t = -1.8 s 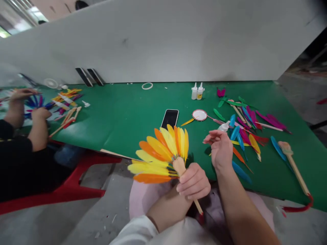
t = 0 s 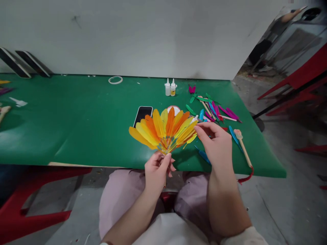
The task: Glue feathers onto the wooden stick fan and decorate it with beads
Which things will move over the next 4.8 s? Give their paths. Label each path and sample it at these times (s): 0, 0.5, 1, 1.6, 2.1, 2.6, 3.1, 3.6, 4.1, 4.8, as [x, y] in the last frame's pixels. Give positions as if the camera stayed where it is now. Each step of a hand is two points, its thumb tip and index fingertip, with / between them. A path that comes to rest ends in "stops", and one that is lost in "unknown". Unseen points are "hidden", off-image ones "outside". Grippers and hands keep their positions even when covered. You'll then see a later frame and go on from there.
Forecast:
right hand: [196, 127]/[196, 127] [194, 129]/[196, 128] [194, 127]/[196, 123] [169, 148]/[170, 147] [167, 149]/[169, 152] [167, 149]/[169, 152] [168, 149]/[170, 153] [166, 148]/[167, 150] [170, 148]/[171, 147] [169, 149]/[171, 148]

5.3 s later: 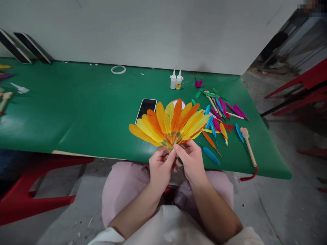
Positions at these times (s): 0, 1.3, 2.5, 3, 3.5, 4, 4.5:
yellow and orange feather fan with wooden handle: [170, 128] [171, 128] [171, 125] [172, 125] [172, 125] [173, 126] [177, 125]
left hand: [176, 149]/[174, 154] [176, 149]/[174, 157] [175, 146]/[175, 150] [176, 147]/[173, 142] [176, 147]/[174, 143] [176, 148]/[175, 141] [179, 150]/[175, 139]

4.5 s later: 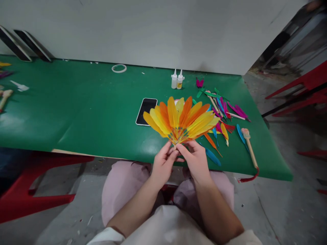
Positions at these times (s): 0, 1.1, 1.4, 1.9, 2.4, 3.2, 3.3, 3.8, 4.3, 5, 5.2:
yellow and orange feather fan with wooden handle: [178, 125] [172, 128] [172, 128] [172, 127] [177, 123] [175, 124] [175, 124] [175, 124] [171, 125] stops
left hand: [179, 150]/[176, 139] [177, 140]/[179, 137] [176, 140]/[178, 137] [145, 120]/[137, 105] [173, 114]/[167, 91] [171, 117]/[169, 94] [171, 117]/[169, 94] [170, 116]/[169, 94] [161, 109]/[160, 92] [157, 109]/[157, 92] [156, 108]/[158, 94]
right hand: [178, 145]/[177, 144] [175, 147]/[175, 149] [175, 146]/[175, 148] [176, 144]/[176, 147] [177, 137]/[177, 138] [173, 130]/[174, 127] [173, 130]/[174, 126] [172, 132]/[172, 128] [170, 132]/[172, 130] stops

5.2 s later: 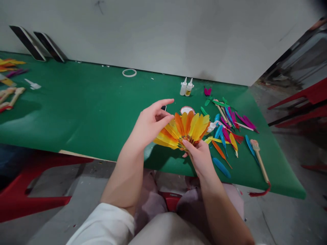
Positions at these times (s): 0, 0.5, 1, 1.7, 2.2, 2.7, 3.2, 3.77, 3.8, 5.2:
yellow and orange feather fan with wooden handle: [184, 133] [184, 132] [187, 131] [192, 130] [192, 130] [191, 129] [190, 129] [185, 131] [185, 131] [193, 127]
left hand: [173, 117]/[174, 102] [171, 120]/[172, 103] [171, 126]/[173, 108] [171, 125]/[172, 107] [176, 125]/[176, 108] [160, 105]/[162, 99] [152, 110]/[180, 103] [140, 106]/[174, 99] [138, 105]/[173, 98] [181, 123]/[176, 106]
right hand: [183, 140]/[183, 138] [184, 140]/[185, 137] [187, 138]/[188, 136] [191, 136]/[192, 135] [191, 136]/[191, 135] [190, 136]/[190, 135] [190, 135]/[189, 135] [186, 137]/[186, 138] [186, 137]/[186, 138] [189, 136]/[187, 135]

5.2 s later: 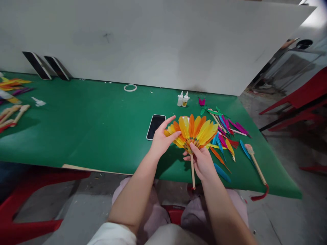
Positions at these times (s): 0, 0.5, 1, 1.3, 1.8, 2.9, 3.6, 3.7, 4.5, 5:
yellow and orange feather fan with wooden handle: [192, 135] [191, 133] [166, 141] [163, 142] [174, 135] [182, 127] [183, 134] [183, 135] [176, 139] [175, 139]
left hand: [181, 132]/[176, 117] [174, 127]/[170, 116] [148, 118]/[170, 114] [149, 118]/[173, 115] [152, 120]/[171, 118] [175, 130]/[177, 127] [171, 123]/[169, 113] stops
right hand: [189, 143]/[187, 143] [189, 153]/[185, 156] [186, 160]/[183, 146] [181, 162]/[176, 150] [180, 155]/[186, 154] [183, 148]/[189, 151] [187, 156]/[192, 157] [187, 156]/[191, 157] [183, 160]/[187, 160] [182, 159]/[186, 160]

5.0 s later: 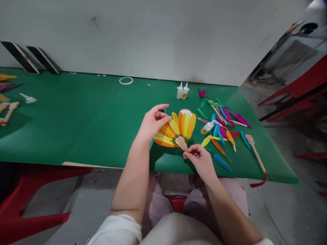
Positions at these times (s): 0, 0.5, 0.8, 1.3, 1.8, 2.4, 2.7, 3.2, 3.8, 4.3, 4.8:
yellow and orange feather fan with wooden handle: [176, 132] [177, 132] [178, 132] [178, 131] [178, 131] [178, 131] [178, 132] [177, 133] [186, 129] [178, 145] [179, 146]
left hand: [171, 117]/[169, 106] [172, 123]/[171, 110] [173, 123]/[171, 109] [172, 123]/[172, 108] [175, 127]/[173, 108] [176, 128]/[175, 109] [175, 124]/[173, 108] [167, 113]/[165, 102] [151, 107]/[155, 104] [148, 117]/[152, 116] unknown
right hand: [184, 152]/[188, 152] [185, 152]/[189, 152] [185, 152]/[189, 151] [186, 151]/[190, 151] [186, 151]/[190, 151] [186, 150]/[190, 151] [186, 151]/[190, 151] [186, 152]/[190, 151] [191, 152]/[194, 152] [199, 160]/[192, 157] [199, 160]/[193, 157]

